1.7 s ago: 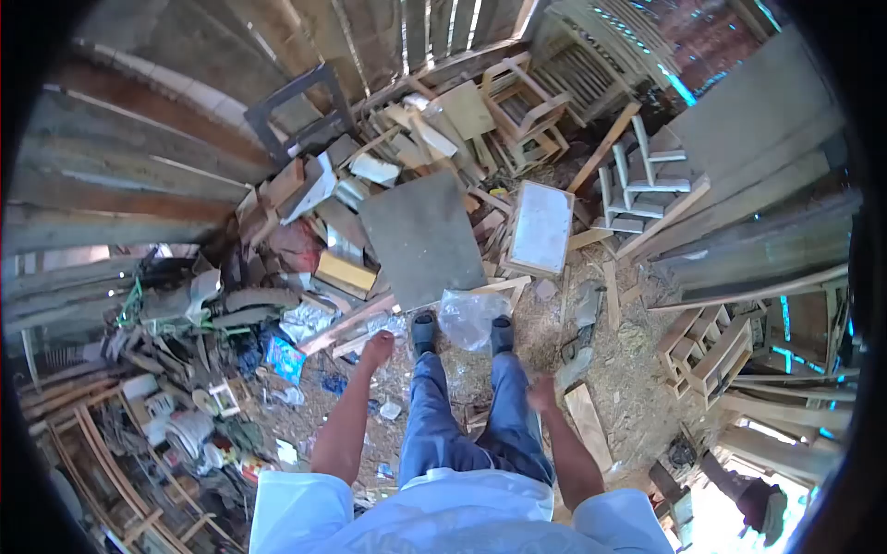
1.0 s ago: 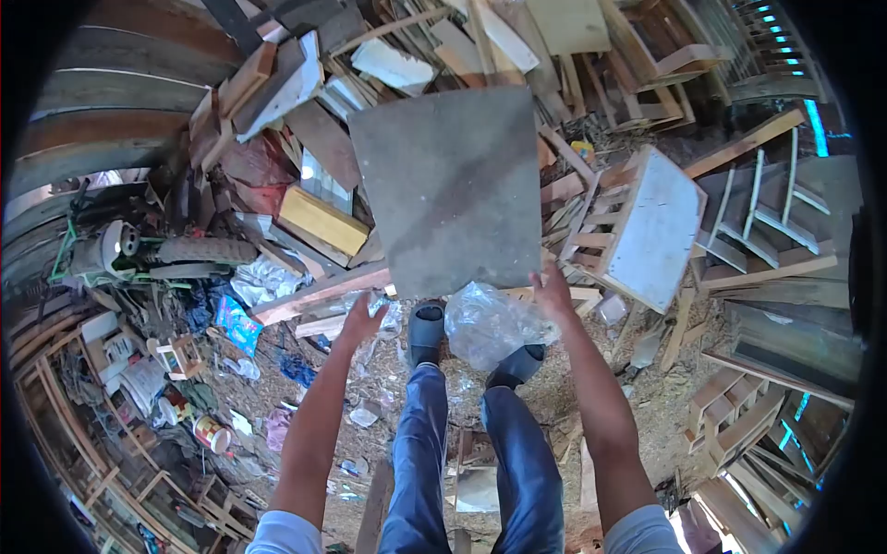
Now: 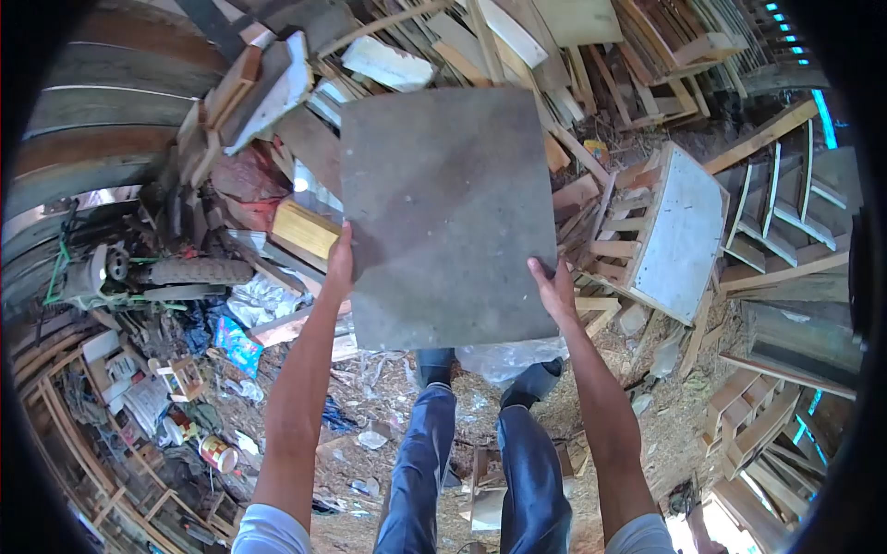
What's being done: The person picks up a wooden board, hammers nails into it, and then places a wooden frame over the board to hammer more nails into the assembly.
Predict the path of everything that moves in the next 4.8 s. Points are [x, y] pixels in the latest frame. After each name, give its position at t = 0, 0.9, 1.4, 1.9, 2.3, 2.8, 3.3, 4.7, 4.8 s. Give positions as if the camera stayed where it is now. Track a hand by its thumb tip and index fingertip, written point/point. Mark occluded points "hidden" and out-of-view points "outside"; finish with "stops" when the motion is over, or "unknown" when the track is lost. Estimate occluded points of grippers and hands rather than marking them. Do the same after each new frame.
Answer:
dark gray square wooden board: [446, 219] [619, 256] [684, 263] [694, 256] [693, 262] [695, 251] [685, 251] [722, 281] [753, 300]
left hand: [356, 224]/[368, 229] [527, 240]/[509, 231] [654, 258]/[627, 233] [665, 290]/[679, 244] [687, 316]/[704, 274] [709, 282]/[710, 275] [699, 284]/[699, 269] [735, 301]/[675, 298] [794, 307]/[739, 311]
right hand: [531, 260]/[546, 252] [690, 351]/[691, 347] [722, 333]/[718, 335] [724, 331]/[734, 319] [732, 331]/[737, 319] [722, 332]/[733, 318] [719, 331]/[730, 318] [761, 354]/[753, 351] [783, 377]/[772, 372]

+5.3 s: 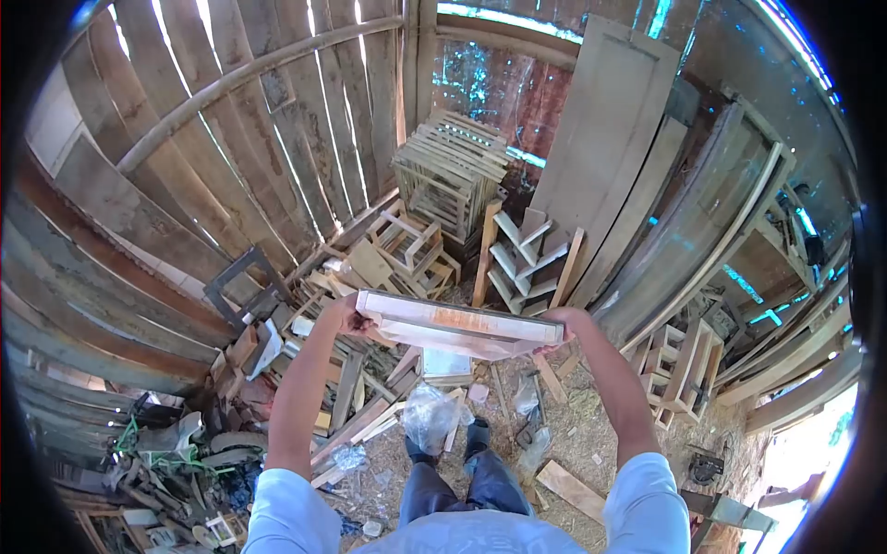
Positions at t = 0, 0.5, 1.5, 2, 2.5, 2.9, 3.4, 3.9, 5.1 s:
dark gray square wooden board: [457, 323] [438, 339] [452, 341] stops
wooden-handled hammer: [539, 395] [539, 395] [539, 395] [539, 395] [539, 395] [539, 395] [535, 387] [532, 406] [493, 430]
hand saw: [528, 431] [528, 431] [528, 431] [528, 431] [528, 431] [528, 431] [531, 422] [539, 404] [518, 414]
small whitish plastic bag: [525, 396] [525, 396] [525, 396] [525, 396] [525, 396] [525, 396] [528, 384] [521, 410] [486, 431]
left hand: [372, 296]/[378, 314] [374, 349]/[379, 357] [422, 371]/[404, 361] [446, 382]/[441, 359] [510, 414]/[514, 403] [531, 412]/[533, 402] [527, 400]/[528, 392] [520, 416]/[518, 410] [488, 435]/[489, 434]
right hand: [529, 327]/[525, 343] [496, 350]/[504, 346] [491, 368]/[507, 355] [492, 374]/[511, 363] [533, 430]/[542, 429] [549, 417]/[553, 413] [535, 401]/[537, 396] [525, 415]/[529, 414] [490, 441]/[495, 434]

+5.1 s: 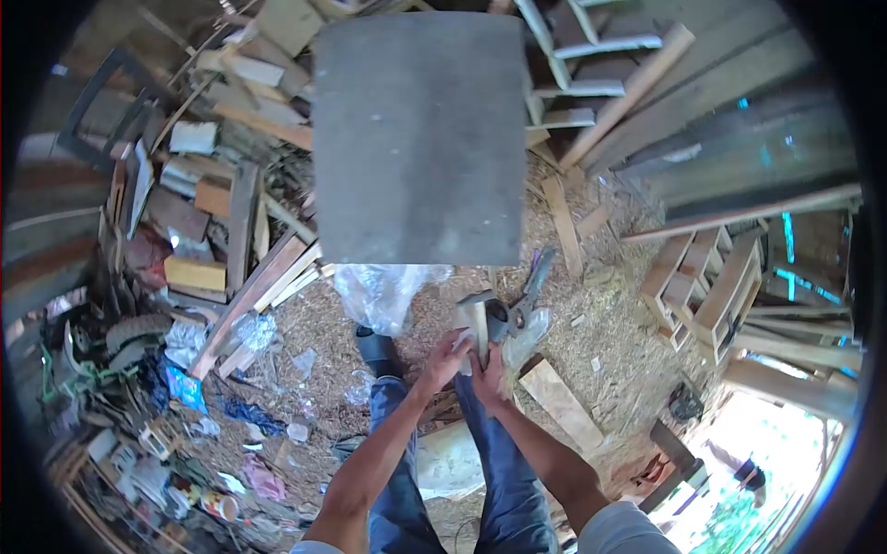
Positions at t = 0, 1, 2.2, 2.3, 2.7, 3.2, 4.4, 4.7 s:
dark gray square wooden board: [419, 141] [411, 139] [417, 123] [417, 120] [409, 154] stops
wooden-handled hammer: [480, 332] [535, 220] [531, 186] [530, 187] [546, 258] [487, 257] [497, 259] [494, 265]
small whitish plastic bag: [463, 321] [551, 278] stops
small clear plastic nail container: [452, 237] [452, 237] [452, 237] [452, 237] [452, 237] [453, 234] [451, 280] [451, 280]
left hand: [468, 337]/[469, 330] [329, 238]/[313, 244] [333, 175]/[320, 180] [336, 181]/[321, 183] [375, 247]/[366, 233] [440, 234]/[438, 228] [454, 249]/[469, 230] [457, 249]/[466, 241]
right hand: [471, 354]/[482, 340] [521, 223]/[531, 217] [512, 174]/[528, 172] [513, 176]/[530, 177] [534, 252]/[534, 254] [478, 250]/[483, 249] [491, 261]/[498, 258] [488, 265]/[494, 263]

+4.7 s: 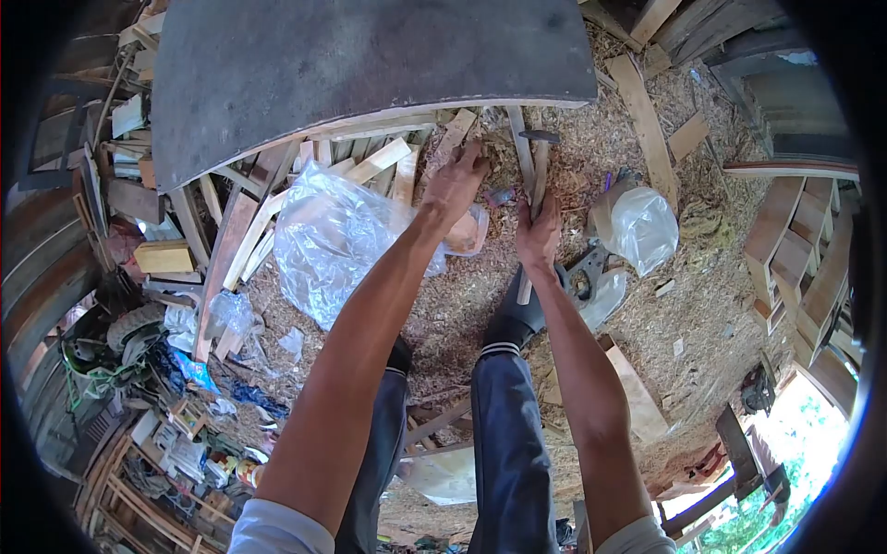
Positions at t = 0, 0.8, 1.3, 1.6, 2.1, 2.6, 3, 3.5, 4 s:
wooden-handled hammer: [536, 201] [522, 207] [504, 211] [515, 220] [521, 197] [592, 152] [615, 154] [613, 152] [599, 148]
small clear plastic nail container: [466, 230] [466, 230] [458, 228] [471, 234] [472, 204] [543, 143] [568, 139] stops
left hand: [469, 176]/[485, 162] [457, 206]/[465, 190] [440, 179]/[454, 164] [461, 181]/[486, 175] [455, 158]/[465, 146] [511, 133]/[527, 113] [562, 147]/[566, 138] [576, 140]/[572, 132] [571, 144]/[572, 133]
right hand: [526, 201]/[538, 198] [509, 209]/[524, 208] [481, 216]/[502, 212] [493, 228]/[511, 216] [501, 204]/[521, 198] [569, 149]/[589, 149] [599, 157]/[613, 153] [598, 147]/[609, 148] [582, 149]/[594, 150]

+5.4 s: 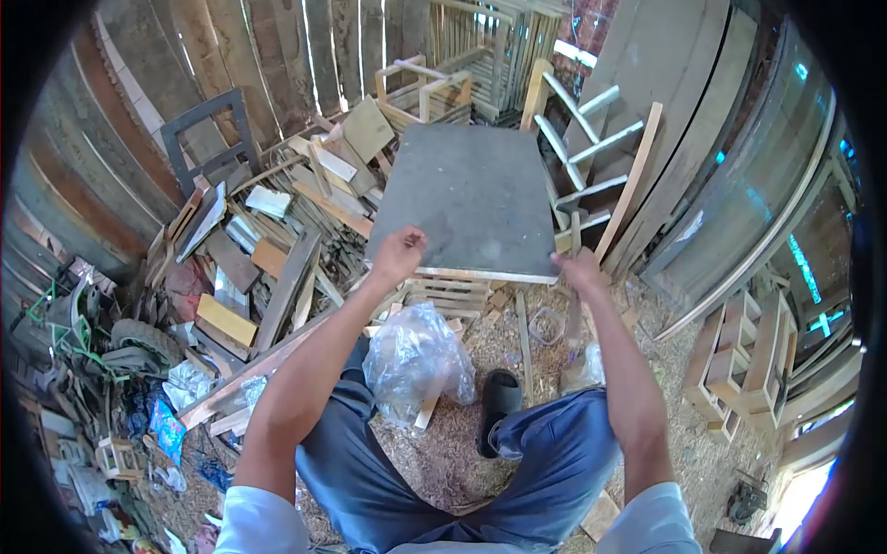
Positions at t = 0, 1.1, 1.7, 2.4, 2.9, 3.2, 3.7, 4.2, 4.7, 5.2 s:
wooden-handled hammer: [575, 263] [562, 276] [584, 269] [569, 324] [552, 296] [548, 304] [546, 301] [543, 306] [550, 299] [549, 318]
left hand: [420, 238]/[420, 239] [463, 249]/[461, 246] [515, 267]/[516, 262] [514, 267]/[515, 262] [516, 270]/[514, 262] [517, 271]/[514, 262] [516, 271]/[514, 263] [515, 271]/[512, 263] [514, 271]/[512, 264] [500, 271]/[503, 250]
right hand: [553, 256]/[565, 257] [536, 266]/[546, 272] [566, 254]/[567, 260] [566, 317]/[566, 320] [551, 302]/[558, 298] [549, 312]/[556, 303] [550, 317]/[555, 303] [547, 318]/[553, 307] [547, 317]/[552, 307] [544, 315]/[545, 312]

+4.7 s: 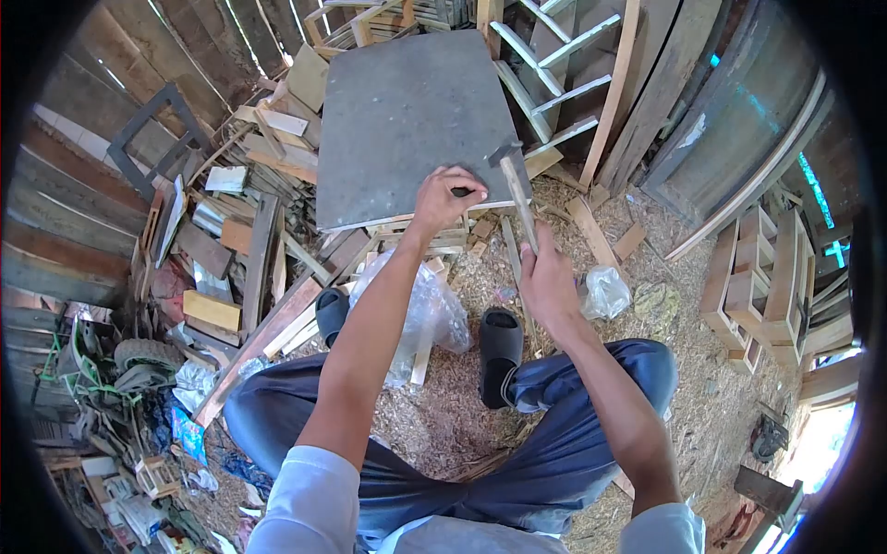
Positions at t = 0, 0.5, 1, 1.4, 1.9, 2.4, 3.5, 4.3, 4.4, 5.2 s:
wooden-handled hammer: [528, 229] [529, 252] [523, 261] [513, 239] [519, 229] [516, 239] [510, 242] [513, 237] [524, 222] [513, 236]
left hand: [483, 198]/[479, 190] [463, 201]/[464, 174] [466, 207]/[466, 171] [466, 207]/[464, 171] [467, 208]/[464, 171] [457, 204]/[460, 170] stops
right hand: [526, 251]/[532, 238] [522, 250]/[525, 244] [516, 255]/[520, 251] [522, 257]/[527, 235] [521, 258]/[529, 240] [519, 260]/[525, 246] [518, 257]/[529, 260] [518, 257]/[529, 252] [520, 254]/[531, 250] [522, 255]/[534, 246]

